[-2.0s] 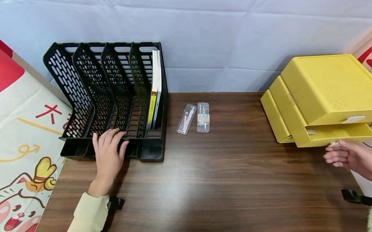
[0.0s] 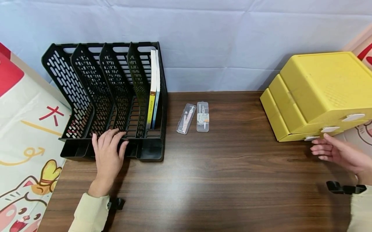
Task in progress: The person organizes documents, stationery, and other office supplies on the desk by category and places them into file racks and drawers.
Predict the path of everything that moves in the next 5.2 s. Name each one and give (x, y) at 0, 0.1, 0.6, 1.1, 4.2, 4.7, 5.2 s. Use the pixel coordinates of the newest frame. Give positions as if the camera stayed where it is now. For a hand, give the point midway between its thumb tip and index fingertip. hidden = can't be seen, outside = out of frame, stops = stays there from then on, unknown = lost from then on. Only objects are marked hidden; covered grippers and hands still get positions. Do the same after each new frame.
yellow drawer with white handle: (302, 137) (302, 137) (302, 137) (302, 137) hidden (322, 153) (322, 153)
right hand: (323, 140) (321, 140) (315, 140) (313, 140) unknown

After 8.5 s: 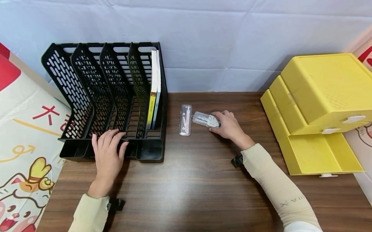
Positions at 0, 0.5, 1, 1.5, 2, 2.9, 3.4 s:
clear compass case with label: (206, 120) (207, 121) (212, 125) (224, 127) (247, 129) (280, 146) (299, 152)
right hand: (215, 121) (216, 123) (220, 126) (233, 128) (257, 131) (291, 145) (310, 152)

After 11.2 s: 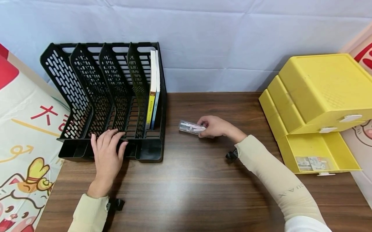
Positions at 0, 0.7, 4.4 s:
clear case with pink compass: (192, 128) (213, 134) (304, 149)
right hand: (203, 131) (225, 136) (308, 150)

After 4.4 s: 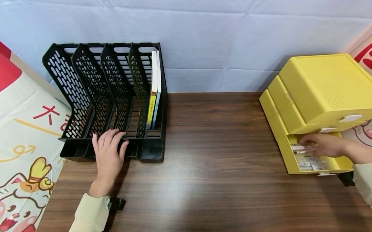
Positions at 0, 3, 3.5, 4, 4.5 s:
yellow drawer with white handle: (319, 154) (320, 153) (319, 152) (319, 151) (314, 145)
right hand: (308, 150) (327, 176) unknown

